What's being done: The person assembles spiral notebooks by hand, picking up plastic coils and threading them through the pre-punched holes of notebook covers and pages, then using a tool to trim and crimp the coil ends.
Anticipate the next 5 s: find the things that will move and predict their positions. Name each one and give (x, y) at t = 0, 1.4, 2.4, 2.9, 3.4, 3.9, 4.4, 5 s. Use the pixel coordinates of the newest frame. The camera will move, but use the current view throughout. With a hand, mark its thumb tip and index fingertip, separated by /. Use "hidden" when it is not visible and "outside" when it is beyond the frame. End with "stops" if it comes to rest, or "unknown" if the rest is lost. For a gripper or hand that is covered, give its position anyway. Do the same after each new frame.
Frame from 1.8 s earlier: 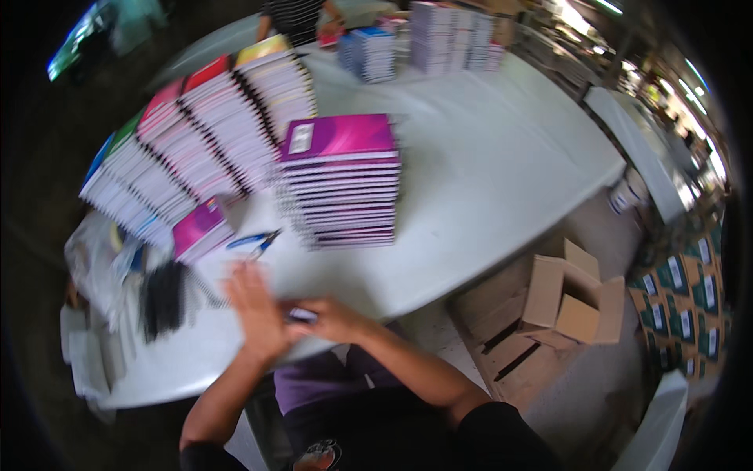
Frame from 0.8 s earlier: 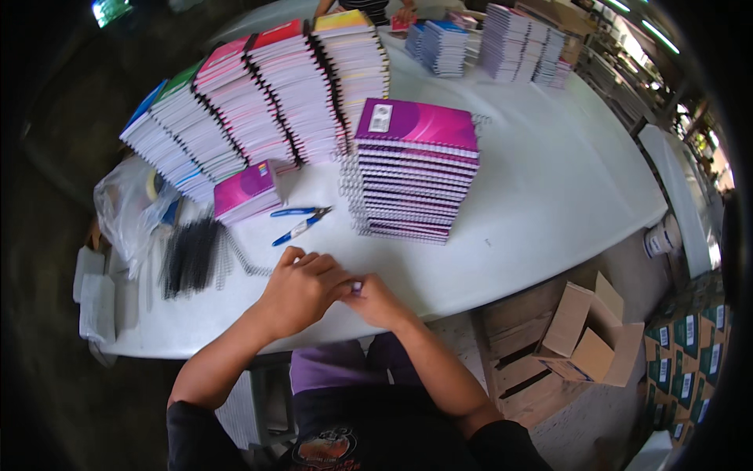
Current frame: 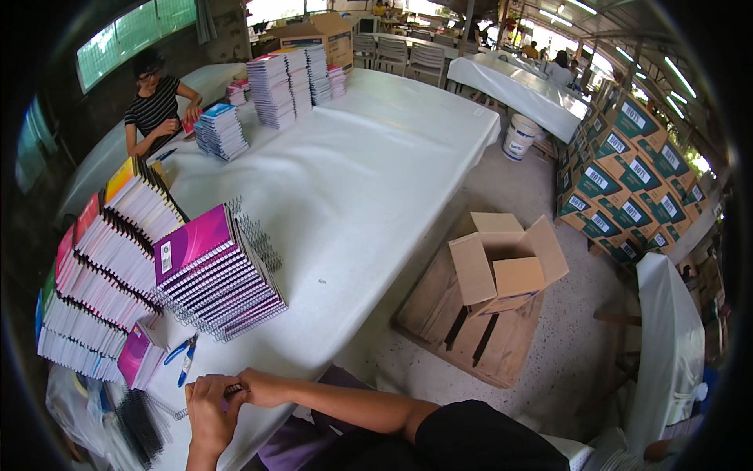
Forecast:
purple notebook: (233, 390) (238, 388) (233, 389) (200, 233) (193, 240) stops
purple notebook: (133, 352) (133, 352) (133, 352) (133, 352) (133, 352) (225, 363) (249, 367) (249, 365)
black spiral coil: (182, 413) (185, 412) (219, 372) (198, 210) (193, 217) stops
black spiral coil: hidden hidden hidden hidden hidden hidden (129, 400) (196, 382)
left hand: (239, 396)/(234, 387) (241, 391)/(237, 379) (216, 393)/(185, 366) (206, 239)/(197, 223) (130, 293)/(126, 286) (199, 392)/(211, 384) (136, 400)/(138, 403) (198, 386)/(202, 390)
right hand: (233, 400)/(230, 397) (238, 396)/(237, 396) (245, 365)/(235, 343) (242, 231)/(270, 189) (253, 230)/(253, 214) (232, 408)/(210, 395) (249, 370)/(237, 362) (253, 370)/(238, 359)

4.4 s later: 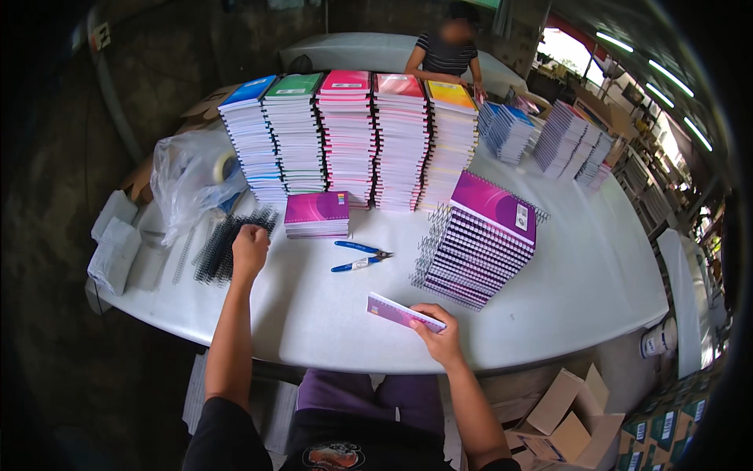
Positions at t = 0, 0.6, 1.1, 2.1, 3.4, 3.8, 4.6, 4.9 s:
purple notebook: (404, 314) (403, 312) (401, 313) (400, 313) (401, 311) (400, 310) (396, 316) (372, 343)
black spiral coil: (261, 226) (360, 283) (367, 283) (340, 315) (332, 292) (355, 277) (352, 271) (320, 306)
left hand: (269, 233)/(265, 236) (359, 288)/(355, 292) (369, 286)/(370, 274) (334, 299)/(342, 289) (357, 269)/(352, 297) (362, 295)/(363, 282) (384, 326)/(376, 271) (363, 384)/(357, 320)
right hand: (413, 319)/(409, 305) (412, 321)/(410, 303) (412, 318)/(409, 302) (411, 320)/(407, 304) (411, 318)/(407, 301) (409, 318)/(406, 297) (410, 325)/(408, 306) (385, 346)/(380, 325)

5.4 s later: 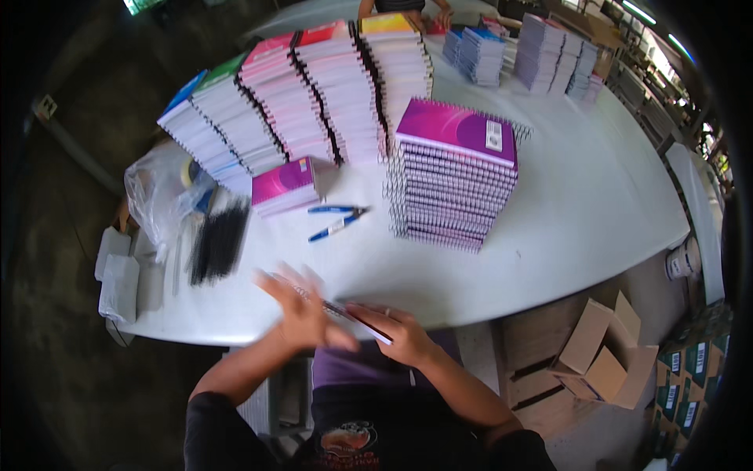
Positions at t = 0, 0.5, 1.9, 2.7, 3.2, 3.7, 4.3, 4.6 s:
purple notebook: (360, 324) (372, 310) (385, 306) (478, 134) stops
purple notebook: (282, 179) (282, 179) (282, 179) (282, 179) (276, 180) (367, 258) (389, 263) (383, 264)
black spiral coil: (315, 299) (332, 283) (386, 283) (467, 155) (459, 151) stops
left hand: (357, 341)/(318, 286) (379, 376)/(371, 315) (395, 296)/(396, 268) (408, 115)/(409, 121) (302, 189)/(294, 168) (315, 262)/(319, 234) (346, 268)/(348, 250) (247, 247)/(237, 248)
right hand: (377, 324)/(357, 305) (375, 317)/(362, 294) (399, 293)/(408, 274) (528, 149)/(535, 129) (492, 267)/(527, 236) (377, 271)/(367, 252) (396, 270)/(387, 255) (394, 267)/(384, 253)

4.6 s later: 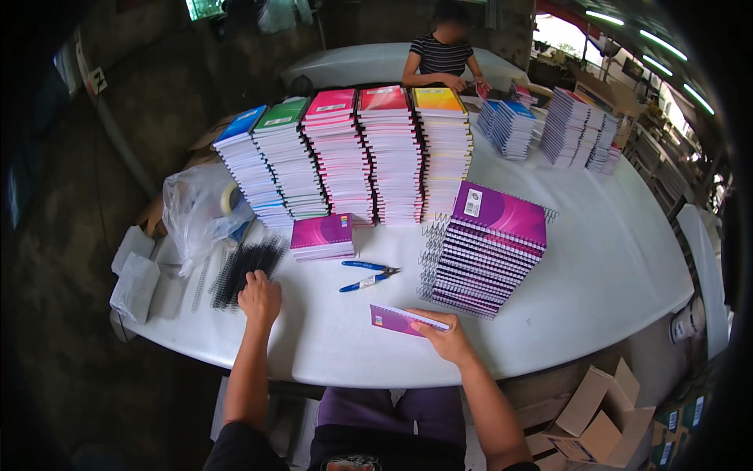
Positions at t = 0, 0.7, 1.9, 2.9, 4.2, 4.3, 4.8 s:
purple notebook: (407, 321) (413, 317) (411, 320) (393, 321) (379, 376) stops
black spiral coil: (264, 265) (325, 292) (353, 287) (365, 305) (336, 344) (327, 342) (327, 331)
left hand: (275, 284)/(265, 283) (339, 305)/(336, 291) (361, 297)/(359, 290) (368, 313)/(367, 301) (373, 415)/(358, 363) (374, 423)/(366, 376) (387, 408)/(377, 353)
right hand: (415, 325)/(408, 311) (422, 319)/(417, 303) (418, 322)/(414, 307) (406, 328)/(399, 311) (384, 379)/(374, 361) (386, 379)/(378, 360) (377, 376)/(368, 356)

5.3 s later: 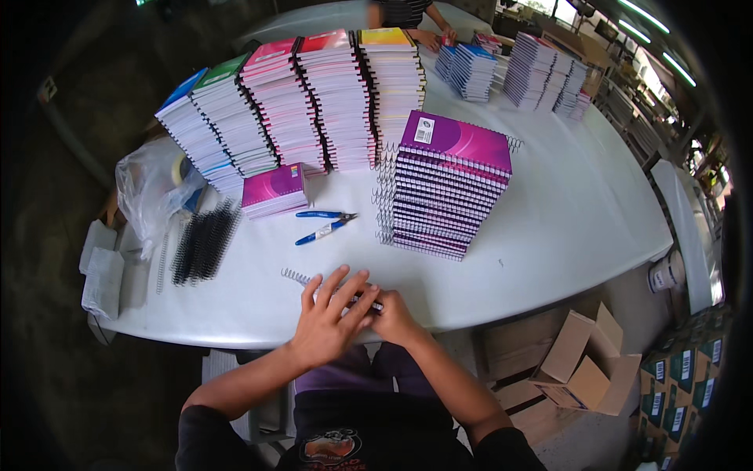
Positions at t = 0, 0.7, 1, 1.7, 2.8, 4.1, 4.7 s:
purple notebook: (359, 304) (337, 301) (357, 302) (368, 310) (458, 138) stops
purple notebook: (273, 184) (273, 184) (273, 184) (273, 184) (273, 184) (348, 272) (341, 272)
black spiral coil: (324, 288) (321, 290) (340, 297) (368, 297) (471, 123) stops
left hand: (366, 318)/(368, 294) (374, 305)/(371, 296) (392, 312)/(385, 300) (389, 321)/(389, 283) (401, 113)/(392, 144) (326, 280)/(325, 263) (217, 258)/(210, 255)
right hand: (356, 312)/(348, 291) (360, 306)/(356, 302) (372, 307)/(371, 285) (381, 310)/(387, 264) (502, 153)/(500, 156) (364, 269)/(361, 257) (352, 277)/(341, 258)

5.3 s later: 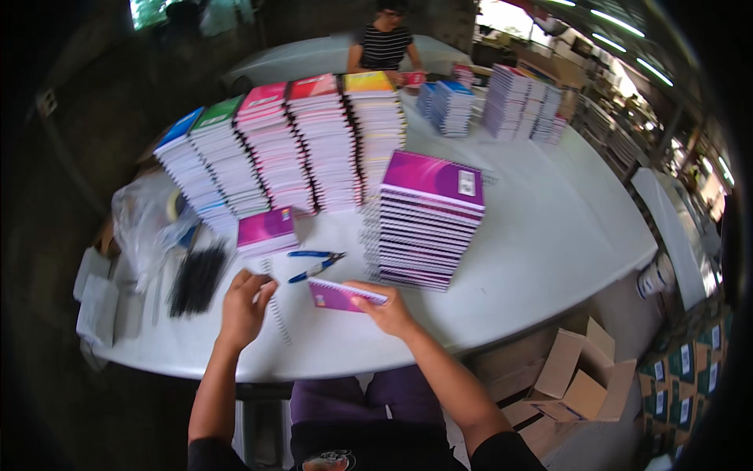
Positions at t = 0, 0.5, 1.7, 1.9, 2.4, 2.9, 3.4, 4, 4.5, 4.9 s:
purple notebook: (346, 297) (342, 297) (345, 312) (344, 329) (337, 347) (323, 360) (338, 328) (344, 325) (342, 322) (348, 324)
black spiral coil: (273, 301) (294, 284) (295, 293) (278, 304) (275, 315) (279, 338) (300, 308) (310, 308) (299, 307) (301, 308)
left hand: (268, 286)/(266, 282) (294, 285)/(291, 297) (321, 308)/(296, 260) (320, 344)/(287, 277) (322, 385)/(286, 325) (302, 362)/(249, 308) (324, 360)/(302, 309) (319, 330)/(319, 322) (324, 326)/(330, 310) (332, 325)/(336, 314)
right hand: (353, 300)/(345, 285) (352, 298)/(346, 283) (343, 319)/(331, 297) (341, 335)/(327, 309) (333, 356)/(318, 332) (325, 365)/(308, 337) (333, 338)/(324, 313) (331, 329)/(325, 315) (341, 326)/(335, 314) (344, 328)/(338, 317)

